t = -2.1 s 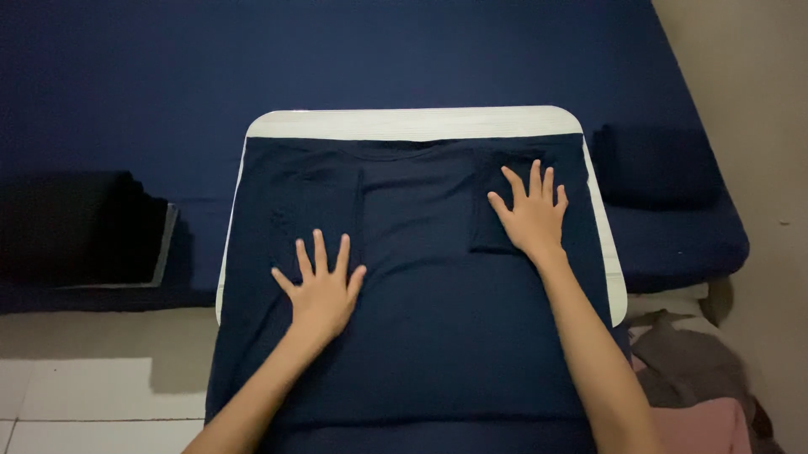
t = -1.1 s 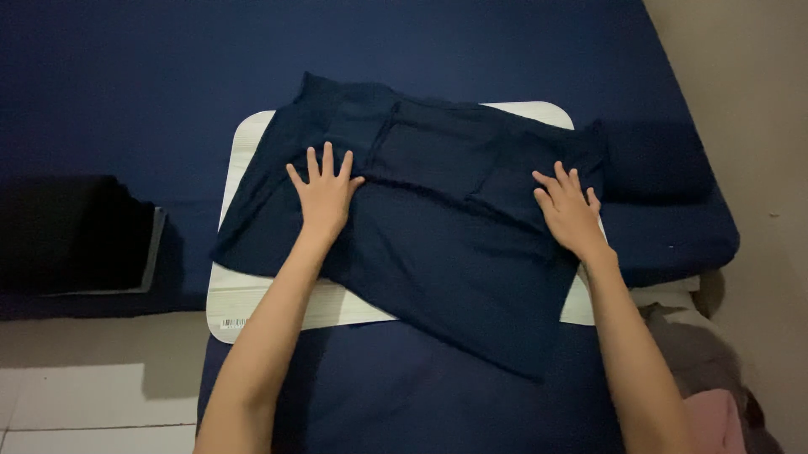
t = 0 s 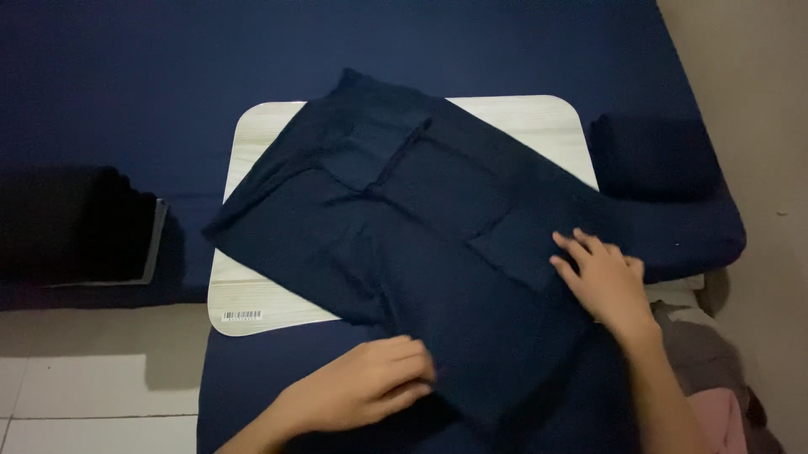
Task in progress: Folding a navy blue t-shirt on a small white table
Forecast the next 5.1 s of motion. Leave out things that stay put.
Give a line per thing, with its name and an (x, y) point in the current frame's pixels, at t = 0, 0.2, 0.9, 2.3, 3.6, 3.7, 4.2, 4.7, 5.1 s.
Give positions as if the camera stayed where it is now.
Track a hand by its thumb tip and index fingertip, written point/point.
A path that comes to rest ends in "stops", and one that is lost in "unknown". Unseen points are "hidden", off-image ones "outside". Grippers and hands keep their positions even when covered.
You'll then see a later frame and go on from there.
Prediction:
navy blue t-shirt: (419, 233) (421, 247) (421, 247) (421, 249) (383, 225) (384, 228) (410, 215) (444, 205) (446, 205)
left hand: (428, 395)/(428, 385) (417, 433)/(419, 424) (322, 285)/(295, 246) (401, 432)/(412, 413) (305, 319)/(283, 286) (305, 312)/(285, 285) (313, 269)/(304, 254) (312, 219)/(296, 216) (307, 214)/(301, 217)
right hand: (556, 258)/(560, 231) (579, 272)/(587, 260) (590, 254)/(624, 246) (622, 256)/(624, 238) (495, 152)/(502, 134) (499, 160)/(514, 145) (542, 178)/(560, 178) (573, 225)/(593, 215) (564, 177)/(562, 170)

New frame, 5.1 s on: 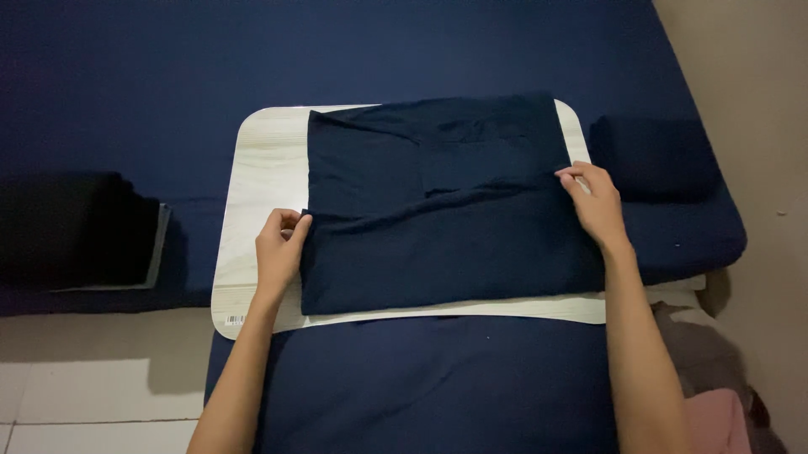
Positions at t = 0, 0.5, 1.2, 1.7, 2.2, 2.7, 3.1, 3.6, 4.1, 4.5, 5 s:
navy blue t-shirt: (447, 208) (445, 204) (447, 201) (447, 201) (447, 201) (447, 201) (447, 201) (447, 201) (447, 201) (443, 204) (421, 224)
left hand: (309, 218)/(303, 221) (304, 211)/(314, 204) (302, 246)/(296, 219) (304, 292)/(305, 265) (337, 260)/(332, 238) (432, 279)/(427, 234) (365, 238)/(355, 202) (352, 231)/(338, 200) (351, 230)/(338, 198) (348, 234)/(334, 202) (322, 258)/(307, 227)
right hand: (565, 179)/(563, 172) (576, 178)/(580, 162) (601, 250)/(608, 224) (614, 286)/(632, 248) (568, 260)/(577, 233) (423, 262)/(429, 221) (511, 235)/(525, 200) (433, 240)/(441, 202) (477, 208)/(491, 175) (527, 200)/(544, 174) (504, 215)/(521, 187)

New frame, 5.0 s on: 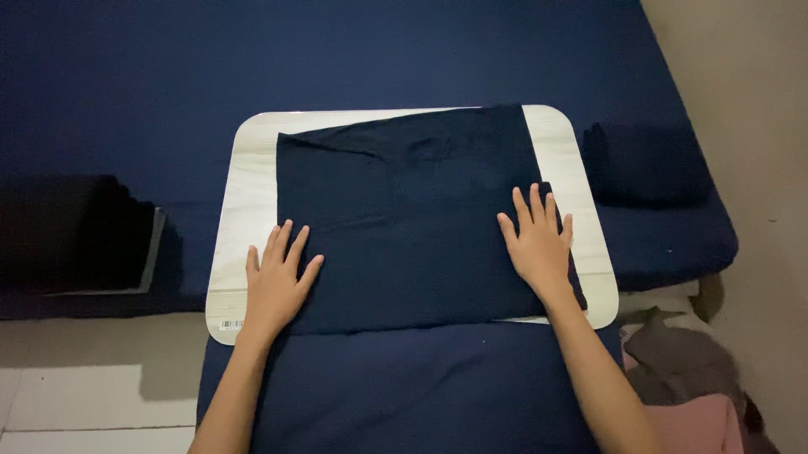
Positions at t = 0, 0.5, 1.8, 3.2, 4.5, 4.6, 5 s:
navy blue t-shirt: (419, 227) (420, 226) (418, 231) (425, 269) stops
left hand: (320, 261)/(305, 230) (321, 258)/(306, 228) (302, 184)/(284, 176) (274, 286)/(282, 271) (265, 308)/(267, 304) (271, 304)/(273, 297) (284, 293)/(277, 281)
right hand: (501, 219)/(518, 190) (503, 220)/(519, 194) (518, 158)/(536, 149) (583, 283)/(578, 267) (615, 302)/(607, 293) (602, 295)/(601, 285) (589, 263)/(591, 259)

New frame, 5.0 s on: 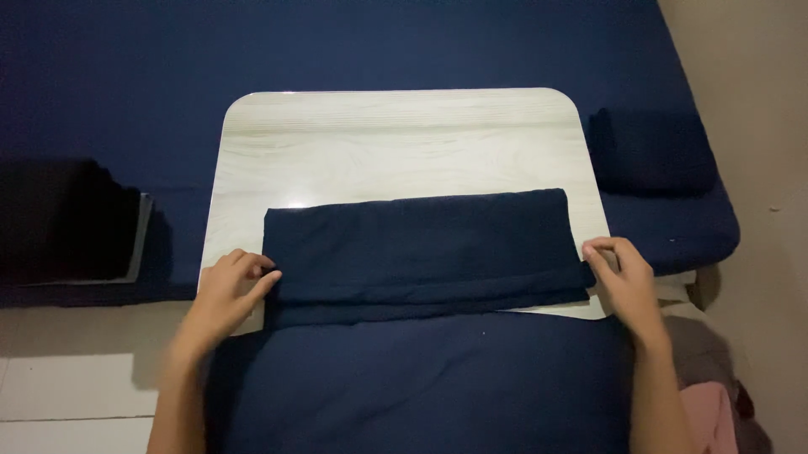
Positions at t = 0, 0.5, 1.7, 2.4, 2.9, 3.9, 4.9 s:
navy blue t-shirt: (424, 257) (427, 258) (429, 256) (429, 256) (429, 256) (405, 195) (401, 197)
left hand: (278, 277)/(272, 265) (339, 248)/(335, 214) (344, 248)/(340, 213) (342, 245)/(331, 211) (326, 236)/(315, 208) (380, 221)/(366, 193) (347, 301)/(372, 270)
right hand: (585, 250)/(587, 246) (554, 188)/(567, 194) (382, 247)/(395, 204) (505, 216)/(528, 188) (503, 225)/(510, 203) (447, 221)/(440, 213) (470, 288)/(439, 268)

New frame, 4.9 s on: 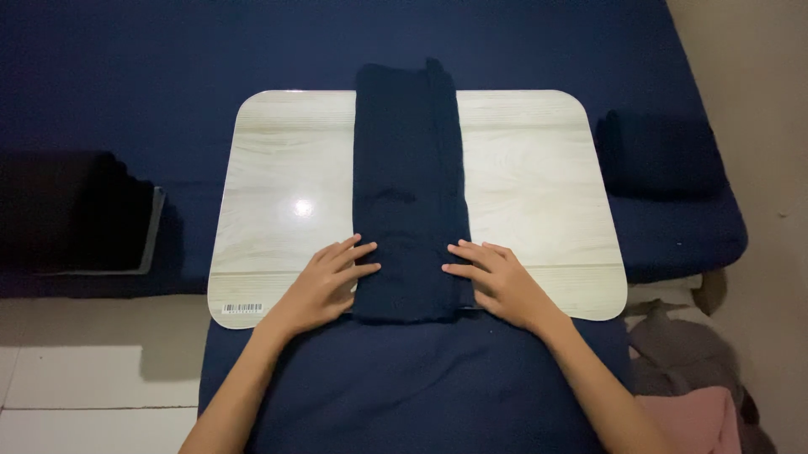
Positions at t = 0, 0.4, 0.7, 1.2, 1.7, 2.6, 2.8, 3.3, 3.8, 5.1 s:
navy blue t-shirt: (409, 195) (408, 192) (407, 199) (408, 198) (406, 197) (406, 197) (407, 197) (405, 195) (402, 196) (401, 232)
left hand: (354, 298)/(379, 268) (359, 265)/(359, 273) (358, 252)/(352, 277) (357, 255)/(354, 250) (423, 295)/(420, 247) (403, 304)/(396, 235) (394, 305)/(393, 237) (355, 291)/(385, 235) (340, 276)/(378, 242) (349, 240)/(342, 238)
right hand: (476, 288)/(445, 267) (478, 265)/(476, 266) (465, 250)/(471, 254) (472, 234)/(474, 245) (412, 289)/(410, 241) (425, 288)/(415, 235) (422, 286)/(418, 234) (453, 279)/(440, 236) (470, 264)/(444, 235) (455, 235)/(457, 239)

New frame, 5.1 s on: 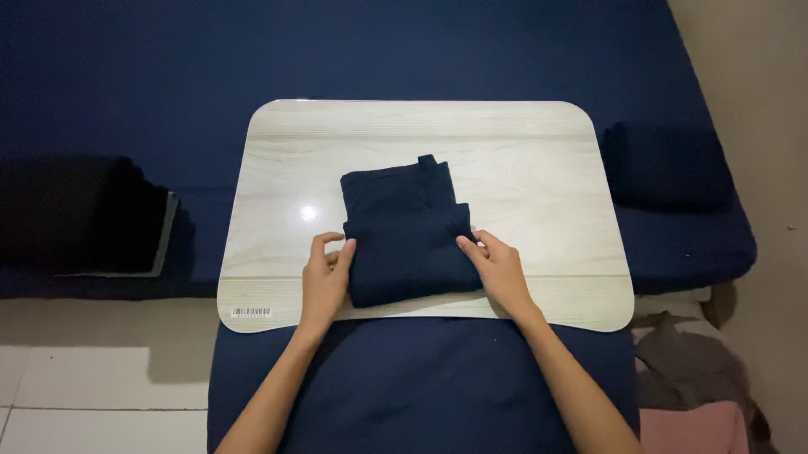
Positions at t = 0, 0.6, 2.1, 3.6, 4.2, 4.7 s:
navy blue t-shirt: (407, 237) (407, 233) (403, 232) (402, 225) stops
left hand: (354, 244)/(348, 242) (421, 270)/(411, 229) (414, 266)/(397, 220) (349, 231)/(347, 246) (342, 223)/(342, 229) (383, 216)/(368, 185)
right hand: (460, 240)/(462, 244) (458, 242)/(459, 251) (411, 255)/(414, 215) (453, 229)/(456, 226) (456, 209)/(454, 217) (428, 212)/(434, 179)

